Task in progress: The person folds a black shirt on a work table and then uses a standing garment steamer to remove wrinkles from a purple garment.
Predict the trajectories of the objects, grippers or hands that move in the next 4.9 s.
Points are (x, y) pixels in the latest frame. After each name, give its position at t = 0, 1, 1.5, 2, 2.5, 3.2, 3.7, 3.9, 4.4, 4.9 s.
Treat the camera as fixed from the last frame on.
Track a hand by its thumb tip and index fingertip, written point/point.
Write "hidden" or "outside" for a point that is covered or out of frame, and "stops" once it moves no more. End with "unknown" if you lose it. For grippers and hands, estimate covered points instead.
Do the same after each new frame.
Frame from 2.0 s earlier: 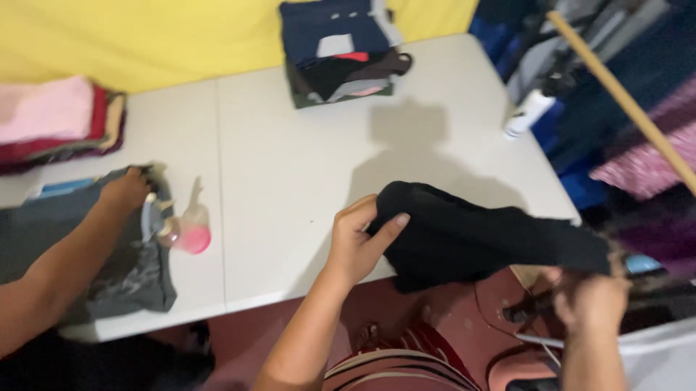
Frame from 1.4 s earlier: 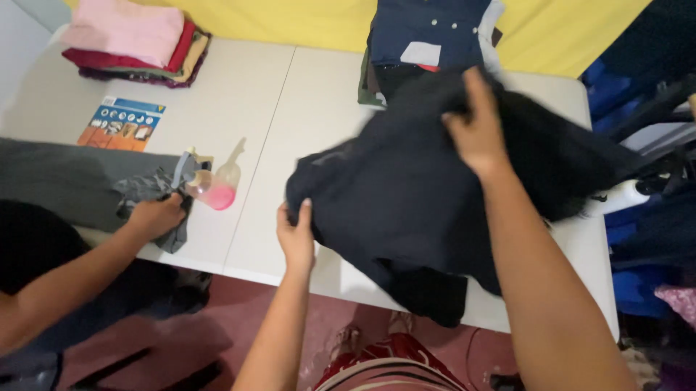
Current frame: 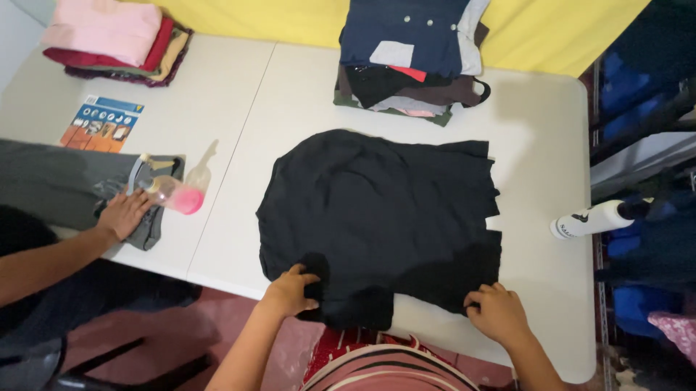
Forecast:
black button-up shirt: (378, 223) (379, 215) (371, 225) (368, 224) (370, 237) (380, 204) (382, 212) (381, 215) (382, 201) (377, 195)
left hand: (308, 301)/(316, 275) (348, 157)/(350, 139) (357, 174)/(343, 171) (328, 142)/(331, 149) (339, 173)/(329, 170) (341, 136)/(324, 116) (339, 172)/(327, 151) (339, 167)/(327, 146) (347, 234)/(331, 209) (377, 267)/(364, 246)
right hand: (472, 310)/(469, 308) (460, 188)/(470, 167) (456, 202)/(464, 190) (457, 206)/(459, 199) (458, 211)/(464, 212) (471, 178)/(481, 165) (446, 196)/(456, 175) (447, 193)/(457, 172) (432, 248)/(441, 225) (420, 270)/(422, 249)

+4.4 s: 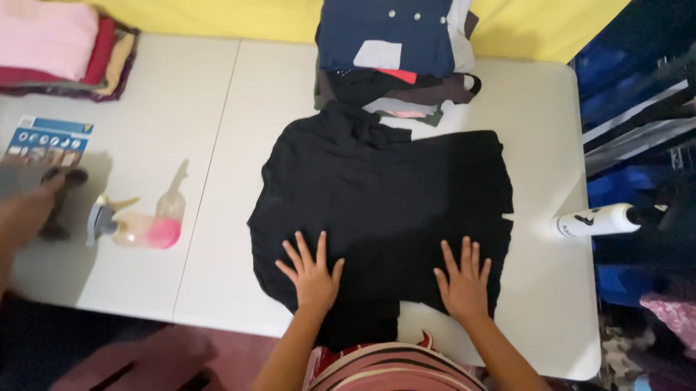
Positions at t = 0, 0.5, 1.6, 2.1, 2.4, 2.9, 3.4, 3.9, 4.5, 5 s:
black button-up shirt: (378, 217) (373, 216) (369, 216) (385, 219) (384, 212) (373, 207) (371, 205) (371, 204) (362, 204) (354, 204)
left hand: (341, 258)/(320, 232) (378, 299)/(361, 275) (290, 299)/(298, 280) (283, 301)/(300, 282) (301, 298)/(297, 277) (299, 230)/(287, 219) (326, 235)/(325, 208) (334, 233)/(324, 196) (308, 134)/(296, 110) (302, 127)/(300, 131)
right hand: (437, 269)/(446, 241) (426, 298)/(427, 275) (455, 304)/(453, 289) (481, 306)/(478, 299) (489, 292)/(484, 285) (474, 224)/(465, 220) (428, 228)/(437, 202) (425, 236)/(434, 210) (439, 156)/(444, 130) (448, 162)/(445, 148)

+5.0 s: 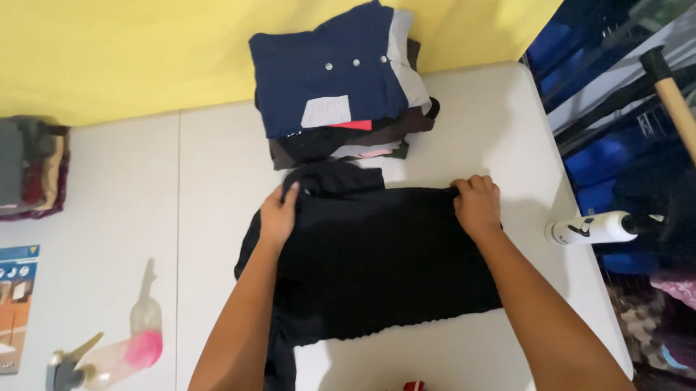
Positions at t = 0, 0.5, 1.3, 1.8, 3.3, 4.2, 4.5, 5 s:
black button-up shirt: (368, 258) (375, 288) (372, 278) (378, 290) (379, 292) (391, 276) (388, 283) (383, 296)
left hand: (300, 187)/(299, 189) (290, 305)/(292, 285) (308, 311)/(300, 302) (315, 313)/(299, 311) (315, 291)/(314, 276) (297, 335)/(250, 324) (306, 348)/(298, 340) (314, 330)/(308, 319)
right hand: (460, 198)/(453, 185) (484, 279)/(476, 268) (305, 277)/(315, 257) (353, 247)/(355, 243) (462, 279)/(478, 261) (377, 337)/(364, 329) (333, 378)/(325, 340) (388, 338)/(379, 336)

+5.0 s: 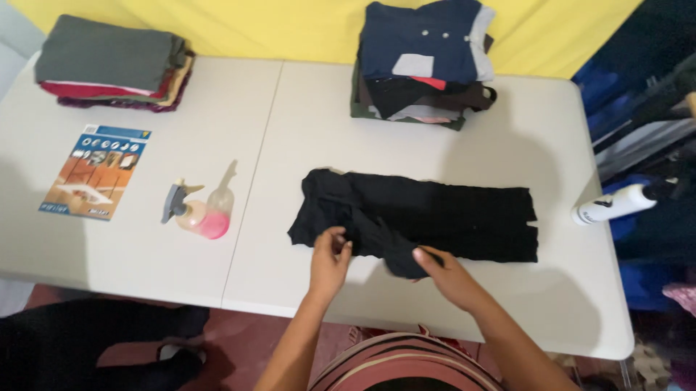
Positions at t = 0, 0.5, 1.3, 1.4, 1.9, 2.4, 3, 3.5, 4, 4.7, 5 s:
black button-up shirt: (415, 219) (404, 221) (412, 227) (410, 229) (408, 224) (404, 229) (398, 227) (381, 227) (348, 228) (343, 245) (353, 238)
left hand: (350, 243)/(345, 235) (339, 250)/(339, 238) (391, 232)/(394, 212) (391, 235)/(388, 204) (387, 240)/(382, 206) (388, 246)/(382, 212) (350, 240)/(333, 215) (335, 232)/(330, 218) (299, 243)/(296, 236) (377, 244)/(355, 225) (369, 240)/(364, 225)
right hand: (417, 252)/(406, 258) (467, 221)/(464, 215) (435, 232)/(431, 222) (445, 226)/(442, 213) (464, 198)/(466, 184) (449, 218)/(451, 200) (459, 219)/(490, 207) (451, 213)/(471, 207) (350, 274)/(345, 253) (386, 252)/(382, 237) (379, 264)/(380, 229)

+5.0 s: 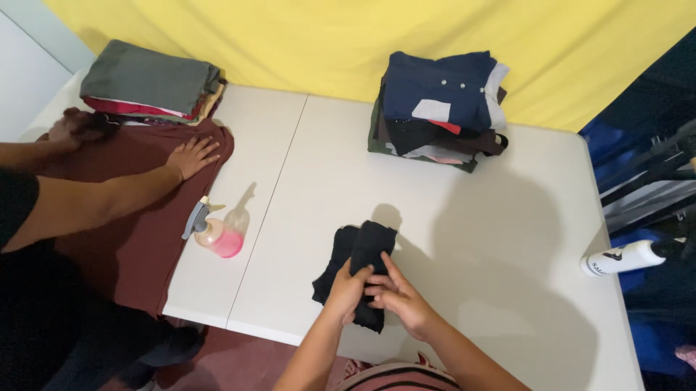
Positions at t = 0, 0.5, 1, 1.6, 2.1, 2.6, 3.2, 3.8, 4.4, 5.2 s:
black button-up shirt: (357, 266) (435, 229) (441, 277) (430, 195) (432, 78) (439, 71) (439, 71) (439, 71) hidden hidden
left hand: (374, 269)/(369, 252) (409, 218)/(426, 210) (385, 268)/(409, 264) (376, 190)/(388, 194) (386, 72)/(368, 65) (382, 100)/(369, 83) (405, 259)/(407, 219) (478, 324)/(516, 275) outside outside
right hand: (381, 295)/(385, 258) (477, 297)/(464, 292) (513, 267)/(484, 255) (506, 186)/(476, 171) (508, 99)/(493, 91) (485, 152)/(494, 147) (451, 252)/(472, 217) (530, 370)/(592, 349) outside outside

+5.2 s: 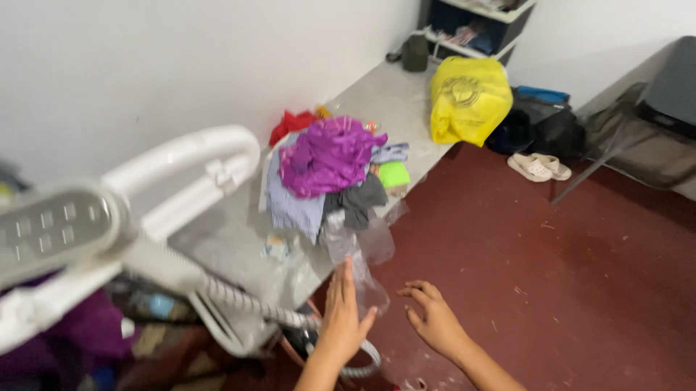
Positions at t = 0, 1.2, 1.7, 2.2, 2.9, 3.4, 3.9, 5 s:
shiny purple satin garment: (328, 155) (333, 164) (353, 217) (365, 228) (318, 248) (288, 322) (246, 346) (272, 281)
left hand: (374, 309)/(344, 259) (353, 202)/(332, 190) (315, 198)/(339, 190) (358, 215)/(351, 211) (289, 274)/(286, 259) (211, 337)/(241, 301) outside/(149, 358) (243, 363)/(237, 341)
right hand: (409, 311)/(401, 294) (347, 174)/(342, 137) (376, 233)/(366, 233) (403, 179)/(369, 203) (374, 223)/(367, 221) (332, 351)/(313, 321) (279, 387)/(272, 385) (277, 248)/(250, 248)

